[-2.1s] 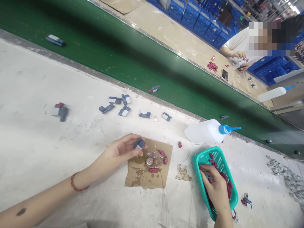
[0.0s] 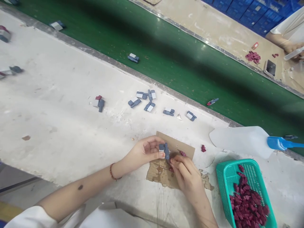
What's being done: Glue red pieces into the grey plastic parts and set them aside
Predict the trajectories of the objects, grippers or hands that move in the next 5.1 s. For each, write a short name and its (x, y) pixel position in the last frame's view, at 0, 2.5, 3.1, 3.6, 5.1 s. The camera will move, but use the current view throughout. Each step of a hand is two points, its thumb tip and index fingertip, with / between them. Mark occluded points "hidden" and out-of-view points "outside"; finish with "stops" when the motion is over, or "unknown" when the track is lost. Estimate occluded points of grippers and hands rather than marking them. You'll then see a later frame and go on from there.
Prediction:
grey plastic part: (164, 151) (164, 76) (182, 70) stops
grey plastic part: (133, 58) (133, 58) (198, 88) (196, 131) (168, 152)
small red plastic piece: (171, 163) (172, 77) (186, 66) stops
small red plastic piece: hidden hidden (247, 191) (214, 183) (173, 163)
left hand: (167, 153)/(167, 145) (162, 85)/(164, 82) (191, 91)/(193, 89) (187, 127)/(179, 123) (167, 154)/(174, 146)
right hand: (175, 164)/(168, 166) (245, 188)/(240, 181) (242, 193)/(238, 187) (216, 179)/(212, 183) (175, 159)/(174, 168)

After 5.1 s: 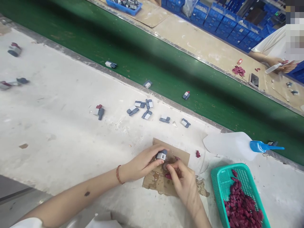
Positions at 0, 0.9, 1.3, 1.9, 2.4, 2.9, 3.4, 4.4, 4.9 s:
grey plastic part: (161, 155) (165, 165) (166, 165) (199, 106) (232, 125) stops
grey plastic part: (148, 84) (148, 84) (148, 84) (161, 97) (170, 106) (160, 113) stops
grey plastic part: (111, 65) (111, 65) (111, 65) (111, 65) (111, 65) (160, 89) (177, 110) (161, 154) (160, 152)
small red plastic piece: (167, 167) (171, 167) (171, 166) (202, 107) (234, 122) stops
small red plastic piece: hidden hidden hidden hidden hidden hidden hidden (186, 166) (178, 165)
left hand: (162, 159)/(169, 151) (167, 171)/(172, 162) (168, 171)/(172, 162) (191, 107)/(193, 103) (173, 110)/(177, 109) (160, 91)/(159, 87) (174, 112)/(171, 108) (165, 153)/(163, 152) (163, 154)/(161, 148)
right hand: (169, 164)/(169, 173) (172, 163)/(170, 170) (170, 163)/(169, 170) (207, 169)/(198, 166) (238, 182)/(231, 176) (225, 198)/(221, 195) (222, 199)/(219, 199) (188, 164)/(182, 159) (178, 162)/(174, 167)

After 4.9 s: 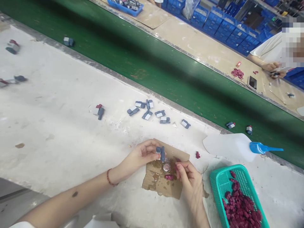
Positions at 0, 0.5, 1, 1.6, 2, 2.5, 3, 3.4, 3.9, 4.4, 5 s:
grey plastic part: (161, 153) (158, 151) (158, 152) (163, 166) (163, 168) (163, 171) (165, 168) (175, 164) (173, 87) (177, 92) (177, 92)
grey plastic part: (68, 42) (68, 42) (68, 42) (68, 42) (68, 42) (68, 42) (68, 42) (68, 42) (68, 42) (145, 80) hidden
small red plastic piece: (178, 166) (171, 165) (165, 165) (173, 171) (170, 169) (168, 171) (170, 164) (180, 161) (181, 87) (183, 91) (183, 91)
small red plastic piece: hidden hidden hidden hidden hidden hidden hidden hidden hidden (230, 191) (168, 167)
left hand: (164, 155)/(161, 149) (163, 158)/(164, 150) (163, 157)/(163, 153) (164, 170)/(169, 165) (165, 171)/(168, 168) (165, 175)/(168, 171) (168, 172)/(159, 178) (175, 165)/(170, 167) (161, 87)/(159, 84) (147, 84)/(141, 77) (159, 114)/(161, 113)
right hand: (178, 163)/(174, 168) (168, 164)/(167, 171) (168, 164)/(166, 173) (179, 163)/(175, 173) (175, 162)/(172, 172) (172, 166)/(167, 170) (162, 172)/(168, 154) (169, 171)/(179, 152) (230, 200)/(228, 195) (231, 195)/(226, 191) (172, 166)/(170, 174)

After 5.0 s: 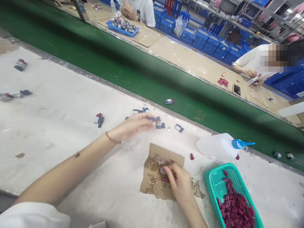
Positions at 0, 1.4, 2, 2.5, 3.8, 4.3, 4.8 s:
grey plastic part: (155, 120) (155, 151) (160, 166) (160, 167) (180, 112) (183, 114) (183, 114)
grey plastic part: (179, 128) (179, 128) (179, 128) (179, 128) (179, 128) (181, 131) (167, 145)
small red plastic piece: (164, 168) (161, 164) (166, 166) (165, 166) (186, 114) (190, 117) (190, 117)
small red plastic piece: hidden hidden hidden hidden hidden (223, 191) (180, 171)
left hand: (154, 119)/(155, 119) (158, 156)/(162, 158) (163, 172)/(164, 169) (163, 173)/(159, 175) (172, 113)/(172, 112) (181, 133)/(184, 130) (172, 146)/(171, 142)
right hand: (167, 166)/(166, 175) (164, 165)/(164, 177) (170, 163)/(167, 172) (166, 164)/(162, 173) (218, 200)/(217, 205) (223, 190)/(218, 186) (182, 172)/(180, 173)

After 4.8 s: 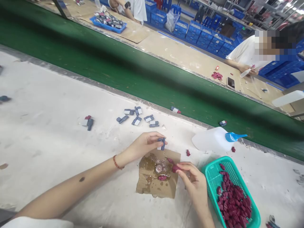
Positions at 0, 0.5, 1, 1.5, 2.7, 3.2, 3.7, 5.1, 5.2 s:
grey plastic part: (161, 143) (149, 152) (150, 153) (154, 164) (159, 174) (155, 129) (152, 101) (167, 107) (167, 107)
small red plastic piece: (175, 168) (160, 167) (159, 169) (166, 166) (166, 174) hidden hidden (170, 107) (170, 107)
white glue bottle with blue nozzle: (213, 139) (213, 139) (213, 139) (213, 139) (213, 139) (215, 139) hidden (183, 189) (183, 189)
left hand: (165, 144)/(165, 140) (155, 157)/(157, 149) (153, 154)/(154, 157) (156, 165)/(158, 167) (160, 173)/(163, 171) (158, 107)/(153, 115) (151, 106)/(152, 101) (133, 135)/(139, 130) (133, 135)/(139, 129)
right hand: (177, 169)/(175, 170) (162, 169)/(157, 170) (161, 170)/(156, 172) (168, 165)/(166, 167) (180, 163)/(181, 158) (204, 134)/(224, 136) unknown

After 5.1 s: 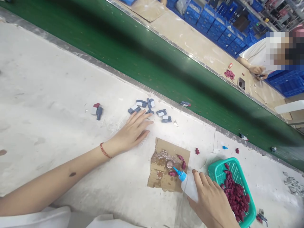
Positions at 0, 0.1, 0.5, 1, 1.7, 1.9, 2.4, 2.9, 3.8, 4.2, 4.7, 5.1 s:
grey plastic part: (166, 119) (166, 119) (166, 119) (166, 119) (160, 126) (156, 129) (163, 137) (171, 143) (167, 139) (168, 142) (168, 153) (169, 160)
small red plastic piece: hidden hidden hidden hidden hidden hidden (228, 176) (231, 177) (174, 164) (173, 164) (184, 161) (177, 161)
white glue bottle with blue nozzle: (192, 186) (192, 186) (192, 187) (226, 184) (229, 141) stops
left hand: (147, 130)/(152, 125) (147, 130)/(152, 125) (147, 130)/(152, 124) (149, 128)/(155, 121) (160, 128)/(162, 124) (159, 132)/(159, 128) (166, 140)/(164, 137) (176, 145)/(172, 142) (171, 144)/(174, 138) (171, 146)/(173, 140) (174, 160)/(173, 152) (173, 165)/(170, 160)
right hand: (198, 192)/(190, 172) (199, 192)/(190, 173) (198, 192)/(191, 173) (215, 179)/(231, 167) (229, 149)/(237, 141) (237, 174)/(235, 170) (228, 176)/(224, 171) (235, 174)/(227, 172) (175, 165)/(173, 169) (175, 164)/(173, 169) (188, 159)/(185, 161) (182, 159)/(179, 161)

